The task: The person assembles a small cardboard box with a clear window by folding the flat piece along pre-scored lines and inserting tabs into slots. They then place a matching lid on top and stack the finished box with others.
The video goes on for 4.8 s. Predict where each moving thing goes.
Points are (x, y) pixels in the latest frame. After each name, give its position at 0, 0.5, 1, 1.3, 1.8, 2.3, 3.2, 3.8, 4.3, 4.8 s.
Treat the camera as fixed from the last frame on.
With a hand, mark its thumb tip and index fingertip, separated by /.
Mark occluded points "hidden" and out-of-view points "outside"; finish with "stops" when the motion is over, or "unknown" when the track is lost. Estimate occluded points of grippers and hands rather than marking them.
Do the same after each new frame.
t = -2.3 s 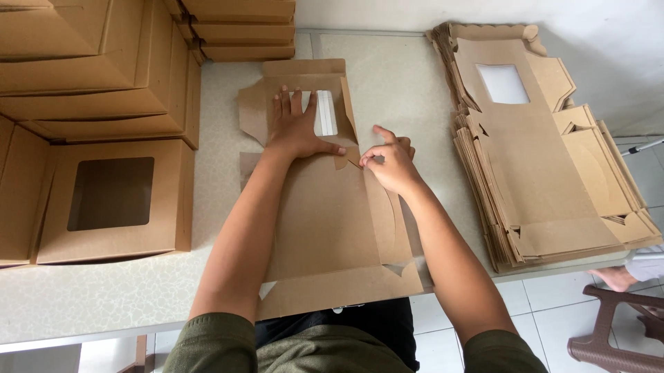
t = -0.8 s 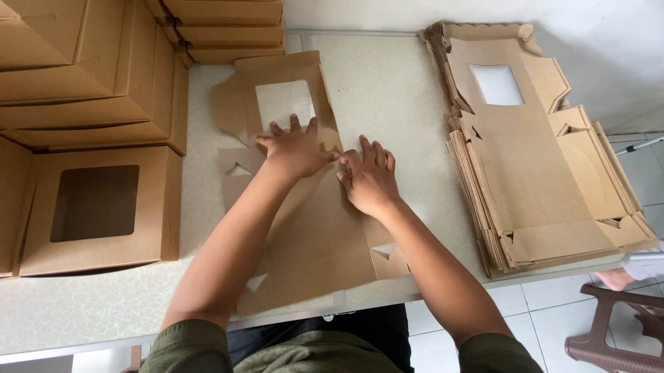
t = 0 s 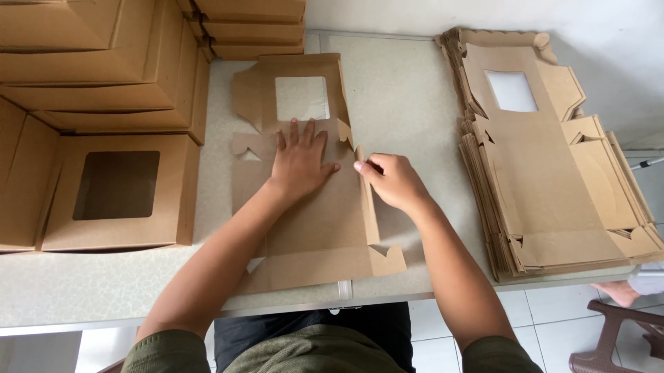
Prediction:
left hand: (338, 166)/(324, 134) (338, 176)/(326, 138) (339, 177)/(326, 139) (340, 176)/(326, 140) (340, 177)/(325, 140) (341, 175)/(325, 140) (343, 176)/(327, 142) (358, 250)/(344, 212) (359, 252)/(348, 210) (371, 256)/(368, 226)
right hand: (364, 167)/(370, 181) (356, 200)/(359, 204) (363, 204)/(365, 211) (358, 189)/(359, 195) (357, 166)/(356, 166) (363, 214)/(363, 217) (369, 267)/(380, 275) (372, 273)/(380, 279) (372, 255)/(374, 258) (361, 86)/(361, 75)

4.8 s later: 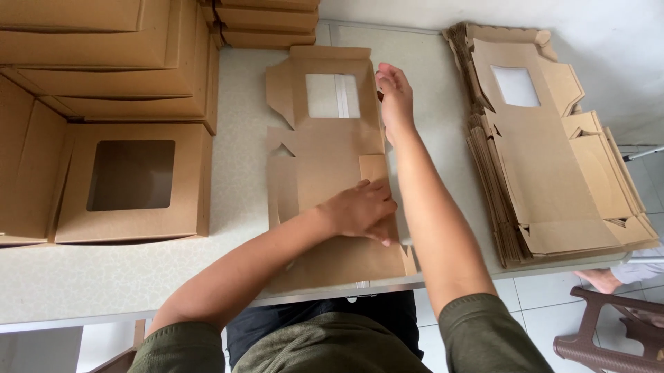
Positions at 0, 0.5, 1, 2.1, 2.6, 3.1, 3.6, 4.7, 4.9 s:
left hand: (389, 245)/(384, 216) (299, 111)/(276, 85) (312, 122)/(314, 89) (288, 103)/(291, 113) (285, 73)/(268, 57) (281, 65)/(260, 53) (280, 80)/(277, 67) (301, 146)/(295, 145) (303, 157)/(303, 159)
right hand: (379, 77)/(378, 66) (345, 100)/(350, 86) (322, 103)/(325, 85) (319, 112)/(316, 100) (320, 114)/(317, 101) (322, 113)/(316, 98) (322, 113)/(316, 98) (310, 135)/(315, 100) (310, 136)/(315, 99)

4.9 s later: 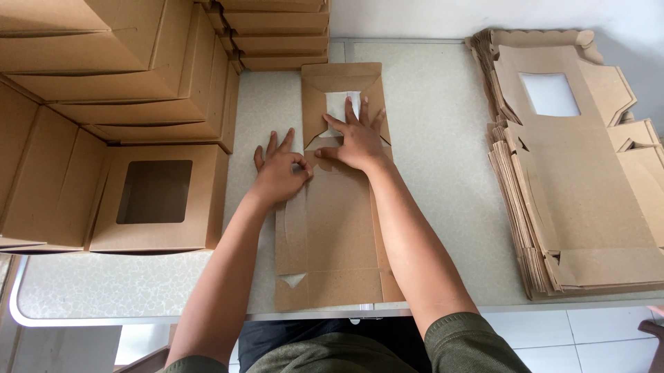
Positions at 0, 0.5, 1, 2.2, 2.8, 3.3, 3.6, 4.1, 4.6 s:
brown cardboard box with clear window: (341, 184) (341, 184) (341, 184) (367, 194) (384, 198) (368, 182) stops
left hand: (309, 174)/(310, 176) (298, 173)/(307, 177) (297, 162)/(305, 165) (326, 210)/(322, 193) (345, 211)/(320, 191) (334, 193)/(317, 181) (333, 196)/(327, 194) (326, 177)/(327, 181) (323, 206)/(323, 204)
right hand: (316, 154)/(323, 117) (317, 152)/(323, 117) (315, 151)/(322, 116) (330, 146)/(338, 123) (389, 185)/(387, 147) (341, 202)/(352, 149) (341, 196)/(352, 149) stops

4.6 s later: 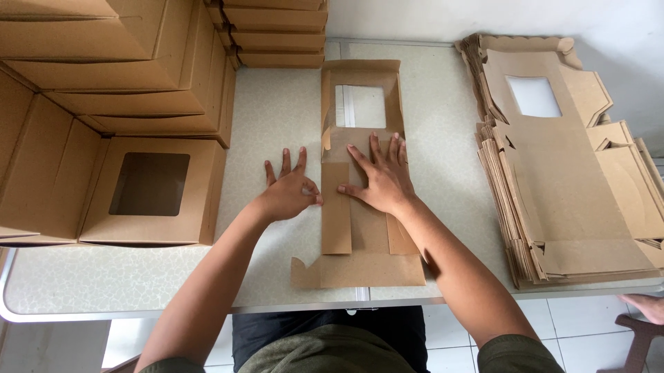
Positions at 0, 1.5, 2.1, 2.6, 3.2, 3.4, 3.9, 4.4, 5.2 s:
left hand: (321, 200)/(320, 198) (325, 227)/(326, 231) (315, 271)/(335, 219) (338, 268)/(336, 210) (326, 262)/(331, 203) (320, 261)/(331, 218) (318, 267)/(324, 266) (324, 276)/(326, 272) (319, 243)/(314, 239)
right hand: (337, 191)/(349, 147) (338, 190)/(349, 147) (338, 188)/(349, 146) (336, 193)/(345, 162) (341, 266)/(325, 188) stops

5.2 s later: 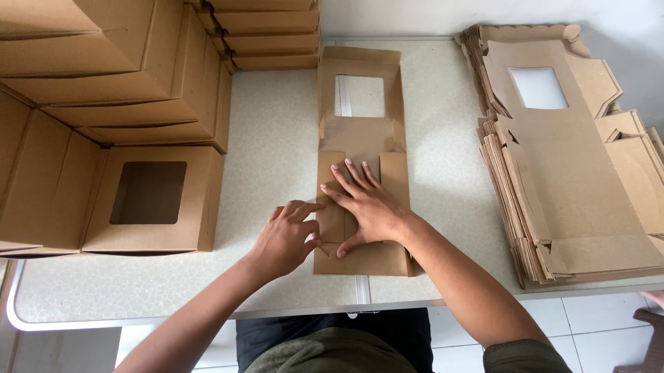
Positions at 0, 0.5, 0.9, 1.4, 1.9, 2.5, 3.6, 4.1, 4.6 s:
left hand: (318, 246)/(313, 242) (371, 210)/(367, 199) (397, 221)/(390, 215) (407, 223)/(409, 220) (407, 223)/(409, 217) (398, 196)/(413, 194) (347, 172)/(336, 180) (347, 175)/(337, 181) (344, 174)/(332, 184)
right hand: (338, 264)/(324, 190) (371, 195)/(373, 162) (418, 271)/(427, 247) (413, 258)/(424, 252) (410, 234)/(414, 215) (423, 210)/(415, 202) (318, 249)/(316, 245) (325, 234)/(328, 222) (332, 216)/(343, 203)

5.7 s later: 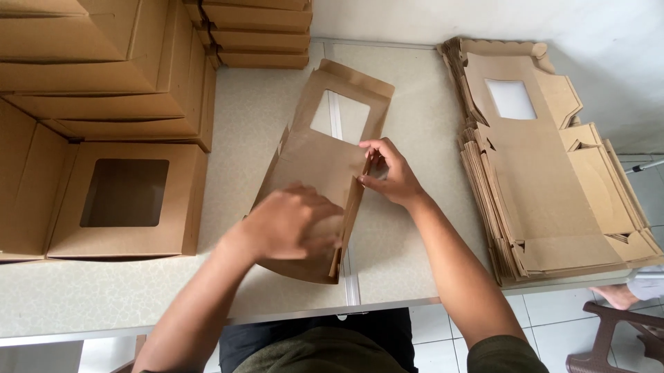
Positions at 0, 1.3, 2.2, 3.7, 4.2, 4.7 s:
brown cardboard box with clear window: (320, 169) (298, 158) (337, 151) (352, 164) stops
left hand: (339, 244)/(341, 220) (327, 219)/(326, 205) (257, 149)/(265, 134) (316, 177)/(314, 157) (314, 184)/(315, 161) (308, 181)/(312, 160)
right hand: (358, 180)/(360, 147) (340, 182)/(339, 180) (384, 158)/(380, 167) (392, 155)/(384, 162) (390, 156)/(384, 154) (382, 156)/(389, 148)

